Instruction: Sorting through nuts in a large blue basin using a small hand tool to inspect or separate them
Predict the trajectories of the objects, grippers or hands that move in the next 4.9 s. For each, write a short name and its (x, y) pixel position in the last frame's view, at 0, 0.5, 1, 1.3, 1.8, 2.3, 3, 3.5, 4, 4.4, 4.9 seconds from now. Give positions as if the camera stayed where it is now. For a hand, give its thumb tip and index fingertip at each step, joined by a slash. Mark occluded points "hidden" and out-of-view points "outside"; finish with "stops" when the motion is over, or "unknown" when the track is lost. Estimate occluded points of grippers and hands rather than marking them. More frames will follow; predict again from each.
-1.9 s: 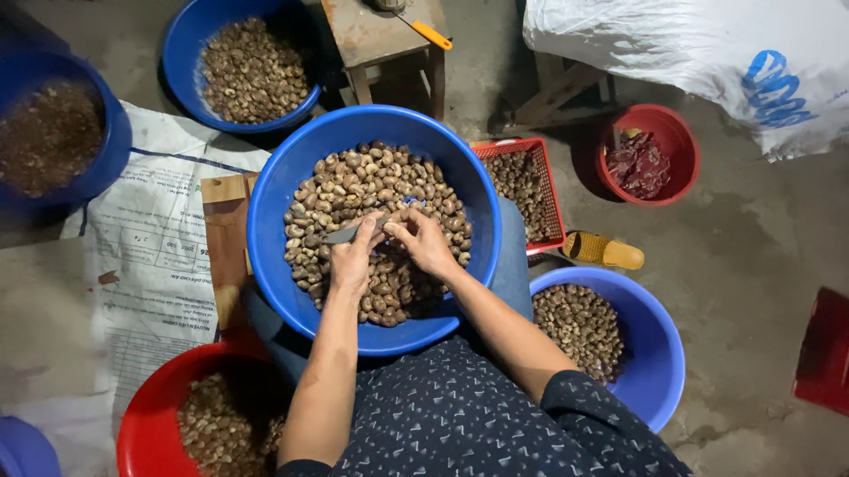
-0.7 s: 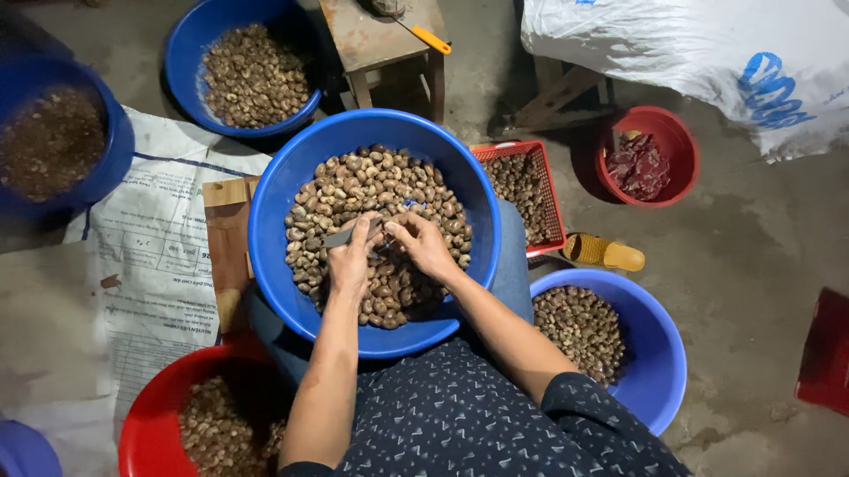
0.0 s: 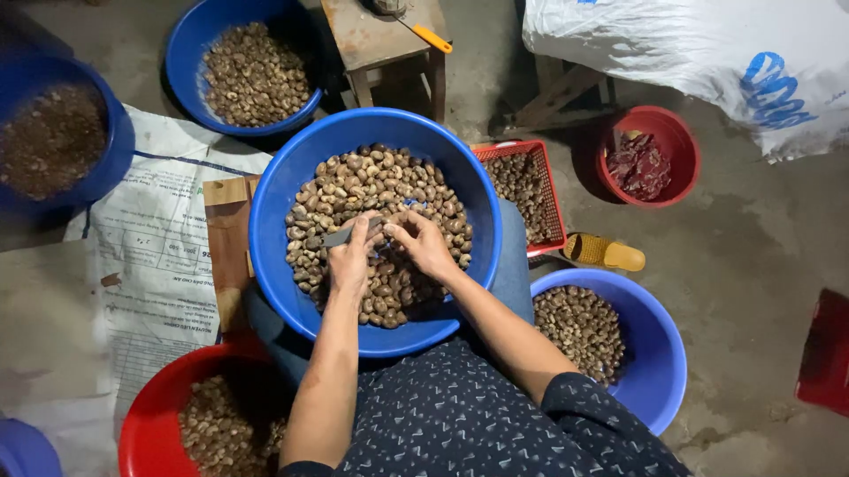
right hand: (387, 225)/(388, 220) (475, 218)/(477, 210) (589, 313)/(601, 315) (547, 229)/(550, 220) (400, 209)/(395, 192) (411, 202)/(410, 197) (419, 201)/(421, 202) (395, 211)/(397, 204) (387, 214)/(381, 210) (396, 215)/(387, 208) (397, 220)/(389, 205)

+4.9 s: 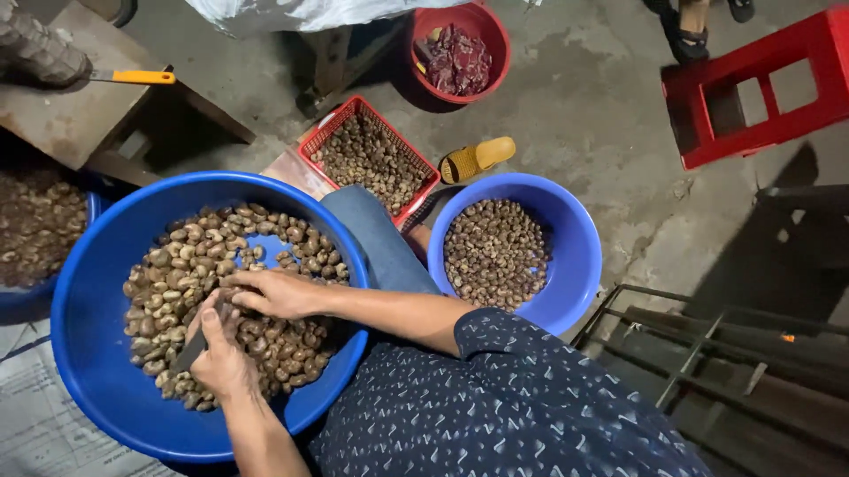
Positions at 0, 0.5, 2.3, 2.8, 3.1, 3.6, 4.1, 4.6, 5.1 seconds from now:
small dark metal knife: (194, 347) (195, 346) (197, 341) (200, 345) (202, 347) (205, 351) (213, 405) (216, 401) (204, 376)
left hand: (208, 312)/(214, 298) (219, 311)/(222, 299) (224, 287)/(242, 301) unknown
right hand: (235, 297)/(222, 284) (241, 305)/(223, 284) (234, 296)/(225, 290) (232, 297)/(227, 300) (237, 300)/(229, 297) (423, 232)/(422, 220) (462, 212)/(468, 205) (269, 286)/(273, 284) (260, 303)/(260, 295)

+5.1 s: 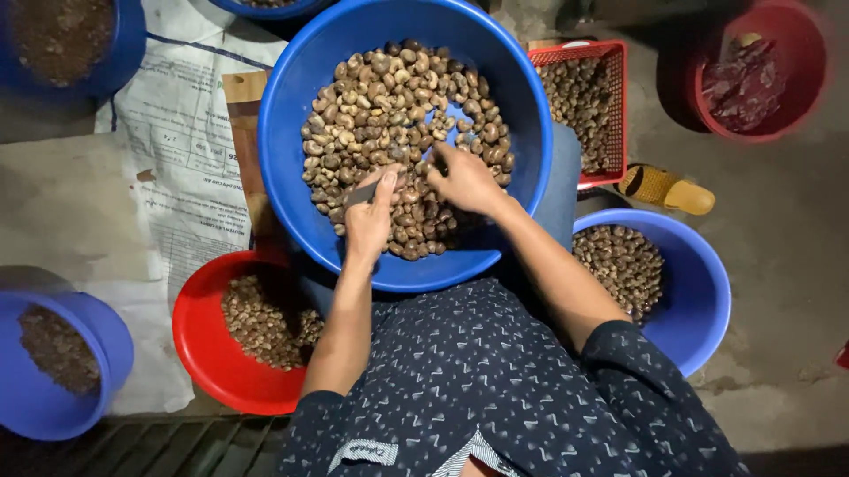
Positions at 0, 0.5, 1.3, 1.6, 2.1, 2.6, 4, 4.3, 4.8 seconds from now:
small dark metal knife: (363, 193) (373, 182) (371, 180) (376, 181) (377, 183) (375, 179) (378, 182) (388, 180) (401, 185)
left hand: (391, 174)/(401, 166) (403, 162)/(412, 150) (403, 160)/(412, 151) (408, 162)/(418, 153) (412, 164)/(420, 155) (402, 161)/(411, 151) (407, 164)/(413, 158) (412, 168)/(418, 161) (425, 172)/(428, 166)
right hand: (432, 170)/(434, 162) (424, 159)/(423, 137) (422, 173)/(436, 152) (425, 174)/(438, 154) (423, 173)/(438, 158) (419, 163)/(419, 152) (618, 236)/(626, 239) (618, 206)/(627, 196) (488, 156)/(482, 142)

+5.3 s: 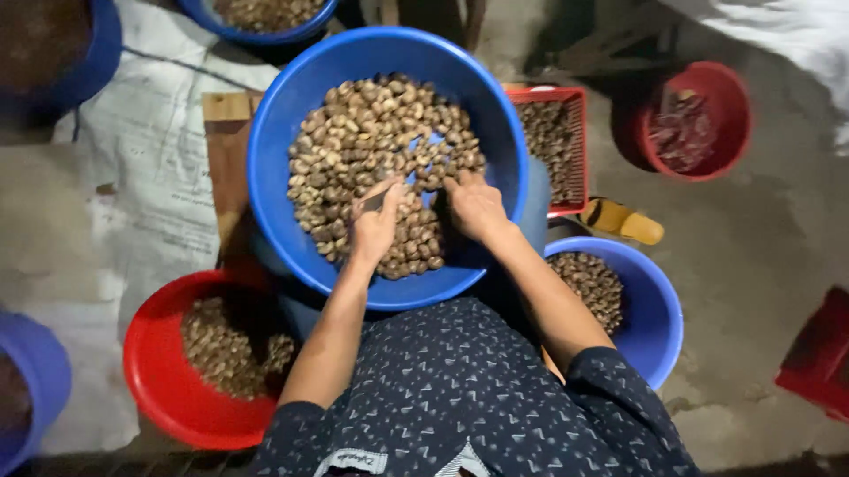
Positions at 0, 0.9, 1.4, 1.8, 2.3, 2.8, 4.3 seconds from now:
small dark metal knife: (374, 201) (370, 203) (361, 202) (368, 206) (367, 202) (364, 201) (358, 196)
brown cashew nut: hidden hidden (409, 186) (415, 190) (424, 185) (422, 182) (433, 183)
right hand: (452, 195)/(448, 188) (435, 197)/(438, 183) (406, 198)/(416, 177) (406, 203)/(418, 182) (416, 200)/(430, 182) (424, 185)/(413, 195) (439, 187)/(428, 189)

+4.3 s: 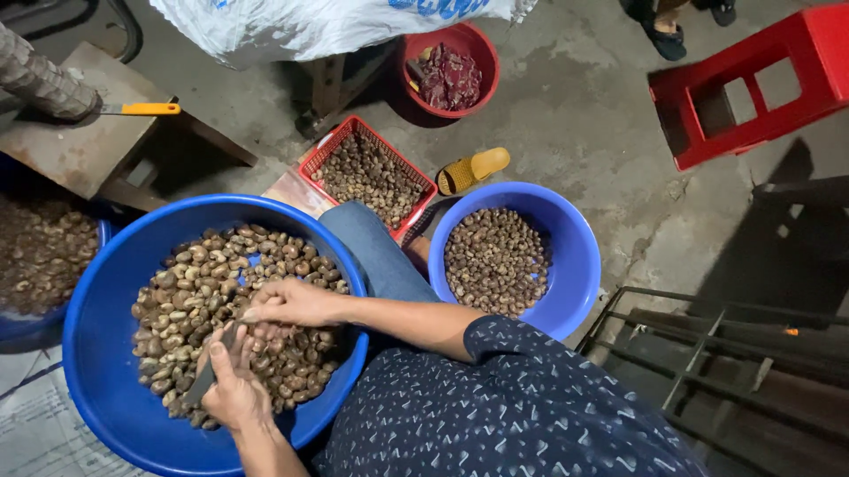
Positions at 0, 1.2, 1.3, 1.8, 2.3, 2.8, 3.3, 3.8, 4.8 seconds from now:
small dark metal knife: (206, 375) (230, 359) (226, 360) (221, 365) (215, 371) (212, 374) (212, 371) (205, 377) (206, 376)
left hand: (217, 345)/(221, 333) (234, 332)/(234, 325) (231, 333)/(232, 326) (224, 339)/(224, 328) (217, 341)/(219, 329) (220, 339)/(224, 324) (223, 337)/(227, 322) (221, 340)/(223, 329) (216, 343)/(214, 333)
right hand: (251, 315)/(253, 319) (287, 262)/(272, 254) (249, 290)/(232, 281) (239, 290)/(226, 287) (246, 315)/(243, 300) (241, 321)/(230, 312) (239, 337)/(225, 321) (237, 340)/(222, 324) (232, 337)/(216, 325)

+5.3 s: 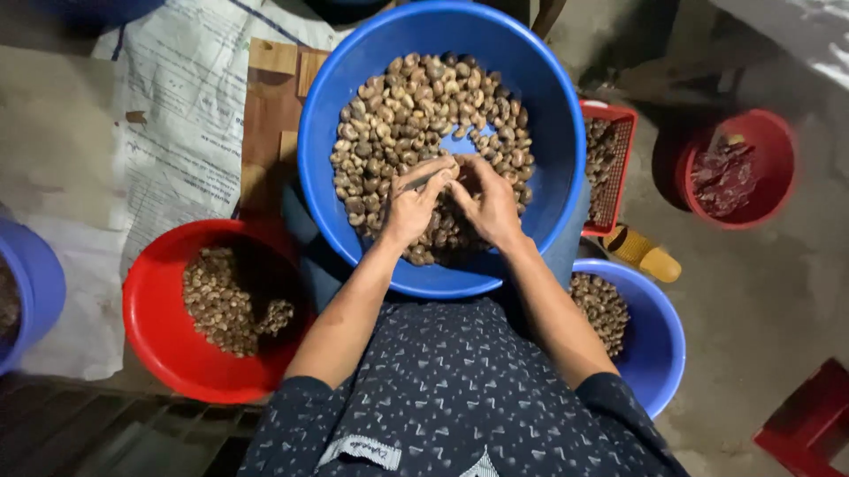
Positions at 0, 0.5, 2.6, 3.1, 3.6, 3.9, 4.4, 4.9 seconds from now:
small dark metal knife: (419, 182) (410, 181) (426, 186) (424, 188) (429, 189) (434, 186) (394, 172) (399, 172)
left hand: (450, 174)/(454, 167) (448, 173)/(455, 165) (451, 179)/(452, 175) (449, 181)/(452, 179) (449, 186)/(450, 175) (453, 183)/(454, 171) (414, 152)/(414, 141) (425, 152)/(430, 147)

